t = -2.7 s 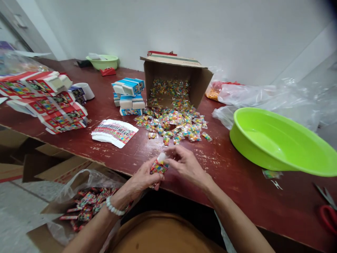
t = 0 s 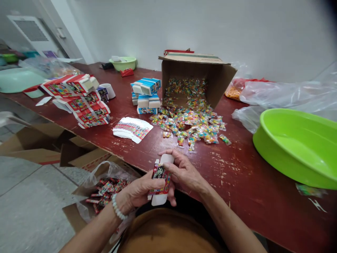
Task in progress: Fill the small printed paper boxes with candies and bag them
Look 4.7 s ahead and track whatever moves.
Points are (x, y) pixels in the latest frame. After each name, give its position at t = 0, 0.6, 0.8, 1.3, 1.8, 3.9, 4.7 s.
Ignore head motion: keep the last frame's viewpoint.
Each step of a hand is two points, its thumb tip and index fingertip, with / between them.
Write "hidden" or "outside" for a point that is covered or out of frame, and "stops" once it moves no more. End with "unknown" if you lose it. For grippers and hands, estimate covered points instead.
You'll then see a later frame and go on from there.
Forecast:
small printed candy box: (161, 180) (158, 170) (159, 166) (159, 168) (161, 171) (160, 185) (163, 159)
left hand: (163, 182)/(173, 183) (173, 176)/(170, 180) (172, 172)/(172, 170) (174, 175)/(169, 174) (159, 172)/(153, 156) (157, 166)/(167, 162) (166, 152)/(162, 145)
right hand: (164, 165)/(160, 156) (161, 169)/(158, 154) (164, 159)/(163, 163) (162, 158)/(159, 156) (162, 164)/(168, 154) (160, 167)/(163, 171) (183, 147)/(183, 138)

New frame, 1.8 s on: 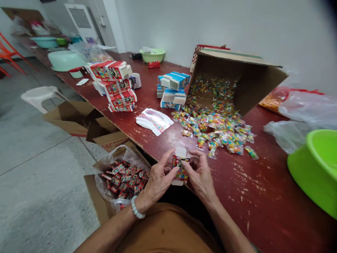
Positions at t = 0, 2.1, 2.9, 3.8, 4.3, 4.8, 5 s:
small printed candy box: (180, 167) (179, 181) (184, 156) (184, 166) (182, 168) (178, 167) (177, 171)
clear packet of colorful candies: (212, 150) (212, 150) (211, 151) (195, 149) (183, 160) hidden hidden
left hand: (178, 168)/(173, 150) (180, 162)/(186, 160) (190, 150)/(184, 142) (187, 171)/(177, 164) (190, 174)/(191, 158) (180, 152)/(187, 158) (182, 157)/(186, 160)
right hand: (183, 161)/(189, 153) (182, 164)/(183, 168) (205, 148)/(205, 139) (188, 147)/(195, 146) (186, 151)/(189, 154) (191, 154)/(188, 147) (183, 158)/(180, 154)

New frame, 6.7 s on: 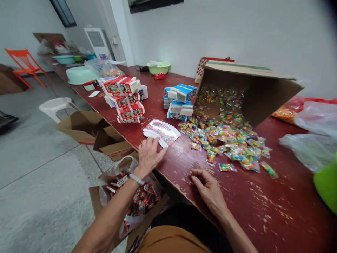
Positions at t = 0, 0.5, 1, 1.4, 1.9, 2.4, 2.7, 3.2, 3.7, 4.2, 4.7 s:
small printed candy box: (162, 131) (168, 137) (187, 181) (189, 190) (187, 180) (193, 179) (195, 178) (193, 191) (191, 192) (189, 184) (195, 172)
clear packet of colorful candies: (227, 167) (227, 167) (227, 167) (227, 167) (227, 167) (227, 167) (227, 167) (227, 167) (227, 167) (227, 167) (220, 169)
left hand: (164, 148)/(158, 139) (172, 144)/(166, 137) (191, 185)/(180, 179) (197, 202)/(197, 209) (200, 194)/(196, 193) (206, 192)/(201, 191) (198, 180)/(187, 161) (194, 175)/(191, 173) (190, 168)/(196, 176) (186, 163)/(197, 183) (197, 168)/(195, 161)
right hand: (192, 176)/(191, 174) (195, 170)/(195, 163) (197, 166)/(195, 161) (196, 174)/(192, 164) (194, 179)/(194, 157) (197, 171)/(195, 161) (198, 169)/(203, 163) (196, 171)/(193, 175) (197, 174)/(193, 174) (192, 166)/(192, 171) (213, 162)/(210, 153)

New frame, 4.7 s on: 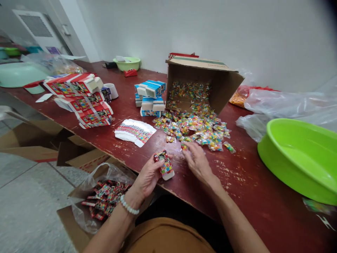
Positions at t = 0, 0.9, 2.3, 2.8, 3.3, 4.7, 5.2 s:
small printed candy box: (165, 164) (166, 184) (160, 182) (155, 184) hidden hidden hidden
small printed candy box: hidden hidden hidden hidden (138, 133) (162, 185) (163, 177)
clear packet of colorful candies: (190, 157) (172, 165) hidden hidden hidden hidden hidden
left hand: (167, 160)/(167, 155) (172, 185)/(171, 176) (158, 158)/(169, 159) (161, 165)/(166, 162) (111, 162)/(110, 155) (168, 189)/(175, 188) (177, 178)/(173, 177)
right hand: (183, 152)/(180, 145) (174, 165)/(171, 158) (165, 170)/(163, 173) (160, 178)/(159, 174) (179, 157)/(180, 152) (171, 163)/(166, 159) (168, 168)/(162, 169)

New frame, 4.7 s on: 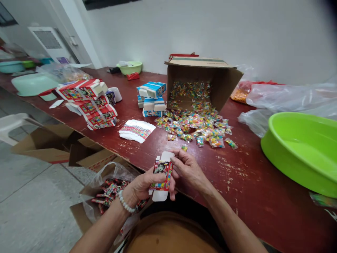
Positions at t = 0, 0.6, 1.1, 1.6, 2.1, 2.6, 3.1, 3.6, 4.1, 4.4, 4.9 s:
small printed candy box: (162, 176) (163, 169) (171, 168) (168, 176) (163, 176) (163, 167) (157, 161) (169, 177) (166, 170) (165, 172) (160, 179)
clear packet of colorful candies: (184, 148) (184, 148) (184, 148) (184, 148) (184, 148) (180, 154) (175, 159) (172, 159) (170, 161) hidden hidden
left hand: (167, 179)/(175, 180) (177, 171)/(174, 171) (172, 166)/(169, 154) (168, 162)/(165, 154) (162, 155)/(172, 153) (170, 155)/(166, 150) (156, 158)/(151, 153) (176, 179)/(177, 169) (172, 173)/(172, 164) (164, 158)/(170, 161) (162, 157)/(168, 160)
right hand: (171, 158)/(166, 154) (168, 162)/(163, 164) (174, 157)/(175, 155) (171, 161)/(170, 162) (167, 159)/(167, 162) (178, 153)/(174, 148) (176, 153)/(178, 154) (175, 152)/(174, 153) (174, 158)/(171, 160) (175, 158)/(174, 152) (170, 168)/(164, 169)

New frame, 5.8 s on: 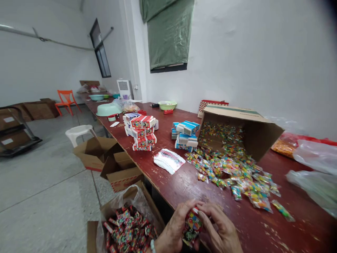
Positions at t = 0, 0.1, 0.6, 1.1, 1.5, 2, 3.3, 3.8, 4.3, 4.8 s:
small printed candy box: (192, 225) (192, 226) (179, 214) (166, 225) hidden hidden hidden hidden hidden hidden
small printed candy box: hidden hidden hidden hidden (169, 158) (173, 156) (197, 207) (195, 216) (196, 209) (201, 195)
left hand: (194, 201)/(204, 205) (194, 203)/(200, 201) (179, 195)/(183, 192) (166, 199)/(172, 197) (156, 185)/(154, 175) (178, 164)/(176, 161) unknown
right hand: (201, 216)/(195, 213) (200, 215)/(194, 211) (180, 220)/(179, 194) (166, 231)/(161, 199) (191, 184)/(195, 171) (204, 185)/(204, 183) (205, 218)/(204, 215) unknown

